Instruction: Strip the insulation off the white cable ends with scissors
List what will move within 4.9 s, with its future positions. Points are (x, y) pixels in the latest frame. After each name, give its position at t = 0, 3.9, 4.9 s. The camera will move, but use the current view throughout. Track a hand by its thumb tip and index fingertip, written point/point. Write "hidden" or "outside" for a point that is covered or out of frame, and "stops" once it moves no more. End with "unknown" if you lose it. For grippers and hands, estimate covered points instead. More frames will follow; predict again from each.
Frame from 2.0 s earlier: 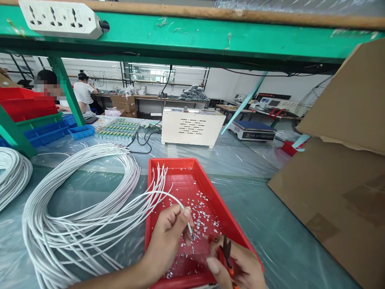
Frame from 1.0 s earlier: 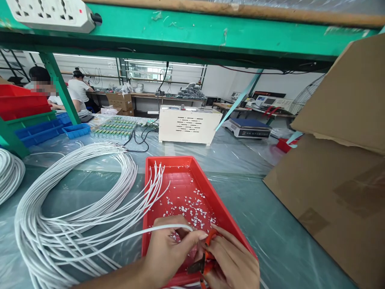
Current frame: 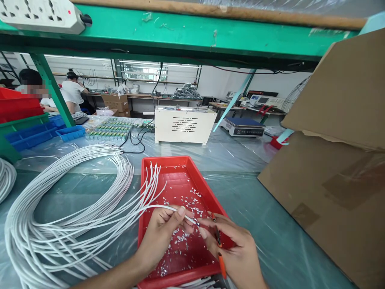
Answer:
white cable: (177, 211) (176, 203) (177, 213)
left hand: (187, 208)/(195, 214) (191, 210)/(195, 223) (193, 219)/(185, 233)
right hand: (205, 231)/(199, 228) (205, 271)/(215, 274) (201, 242)/(195, 243)

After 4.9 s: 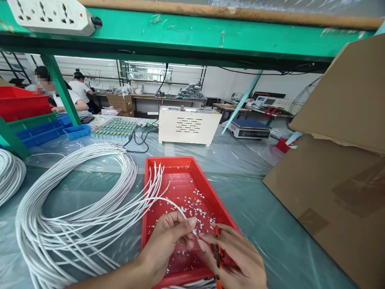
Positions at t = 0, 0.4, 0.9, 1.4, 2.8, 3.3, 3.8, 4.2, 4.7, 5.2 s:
orange-handled scissors: (218, 255) (227, 260) (241, 247) (231, 236) (217, 245) (218, 244) (221, 242) stops
white cable: (181, 212) (185, 217) (194, 236) (196, 237) (186, 227) (186, 228) (185, 226) (186, 226) (186, 229) (187, 230)
left hand: (198, 219)/(189, 233) (198, 218)/(200, 243) (204, 236)/(212, 245) (206, 238)/(212, 241) (201, 235)/(207, 220) (201, 234)/(208, 222) (200, 230)/(203, 220) (200, 232)/(203, 225) (202, 234)/(206, 223) (201, 235)/(204, 226)
right hand: (206, 242)/(199, 243) (212, 237)/(207, 240) (211, 233)/(217, 243) (212, 224)/(219, 240) (195, 235)/(193, 234) (193, 238)/(196, 235) (202, 232)/(224, 246) (208, 230)/(225, 244) (211, 230)/(223, 244) (209, 228)/(225, 247)

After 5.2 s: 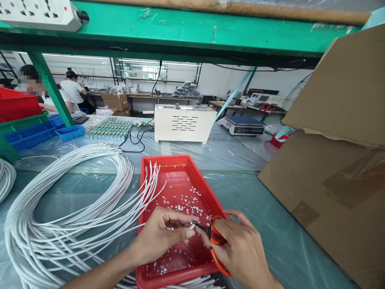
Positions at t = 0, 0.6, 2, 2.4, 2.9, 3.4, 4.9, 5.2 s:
white cable: (182, 230) (186, 234) (196, 242) (194, 237) (187, 236) (187, 234) (182, 231) (181, 231)
left hand: (196, 234)/(200, 225) (193, 234)/(201, 216) (204, 248)/(198, 233) (201, 239)/(198, 226) (193, 236)/(207, 231) (193, 235)/(211, 223) (192, 231)/(196, 223) (193, 232)/(196, 224)
right hand: (204, 227)/(220, 245) (202, 226)/(208, 241) (198, 227)/(201, 235) (198, 225)/(205, 243) (192, 234)/(192, 235) (195, 229)/(190, 233) (205, 227)/(214, 238) (205, 229)/(216, 242)

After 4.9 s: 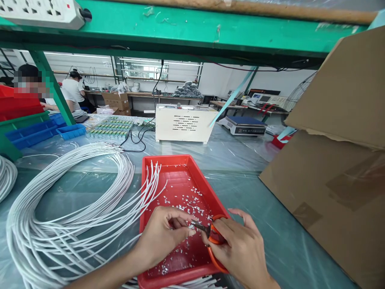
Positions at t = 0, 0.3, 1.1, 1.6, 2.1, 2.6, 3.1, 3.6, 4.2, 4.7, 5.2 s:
orange-handled scissors: (215, 238) (216, 238) (220, 236) (230, 239) (233, 260) outside outside outside outside outside outside
white cable: (183, 230) (183, 230) (184, 230) (190, 235) (195, 254) outside outside hidden hidden hidden hidden
left hand: (194, 231)/(198, 223) (195, 231)/(198, 224) (195, 233)/(201, 224) (197, 235)/(201, 240) (203, 253)/(210, 263) outside outside outside outside outside outside
right hand: (208, 227)/(216, 238) (207, 229)/(218, 243) (214, 225)/(220, 237) (209, 224)/(215, 242) (209, 247)/(214, 255) outside (241, 284)/(239, 288) (222, 283)/outside outside outside outside

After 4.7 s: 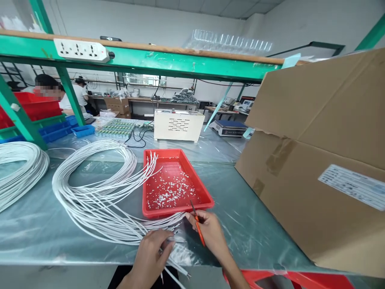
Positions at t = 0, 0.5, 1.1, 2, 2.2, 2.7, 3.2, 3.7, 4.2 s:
orange-handled scissors: (197, 224) (199, 226) (191, 212) (183, 196) (180, 192) (183, 191) (181, 192) (183, 192) (174, 197)
white cable: hidden (181, 218) (174, 214) (166, 204) (166, 200) (170, 197) (171, 199) (164, 198) (162, 196)
left hand: (172, 240)/(176, 238) (179, 223)/(180, 220) (178, 213)/(178, 218) (176, 234)/(185, 236) (162, 192)/(164, 193) (174, 198)/(175, 202) (172, 202)/(172, 195) (166, 198)/(171, 193) (166, 200)/(168, 190)
right hand: (187, 213)/(193, 226) (190, 215)/(194, 227) (176, 205)/(178, 210) (169, 190)/(172, 196) (169, 186)/(171, 192) (169, 189)/(174, 193) (169, 187)/(176, 199) (171, 186)/(174, 195) (160, 197)/(161, 198)

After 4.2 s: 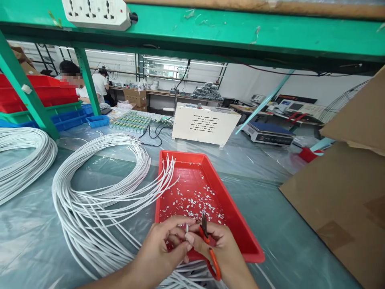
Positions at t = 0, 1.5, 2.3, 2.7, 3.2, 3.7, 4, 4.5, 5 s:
orange-handled scissors: (208, 246) (205, 248) (211, 243) (211, 237) (212, 238) (211, 237) (211, 237) (212, 230) (208, 228)
left hand: (192, 244)/(196, 223) (190, 238)/(191, 221) (190, 239)/(188, 226) (191, 241)/(188, 230) (192, 242)/(189, 233) (193, 243)/(187, 232) (194, 242)/(188, 231) (194, 241)/(186, 222) (188, 227)/(192, 235)
right hand: (184, 240)/(184, 238) (183, 234)/(182, 238) (192, 227)/(193, 232) (207, 230)/(212, 240) (209, 229)/(215, 242) (206, 229)/(212, 242) (208, 228)/(213, 241) (190, 220)/(199, 233) (184, 222)/(186, 224)

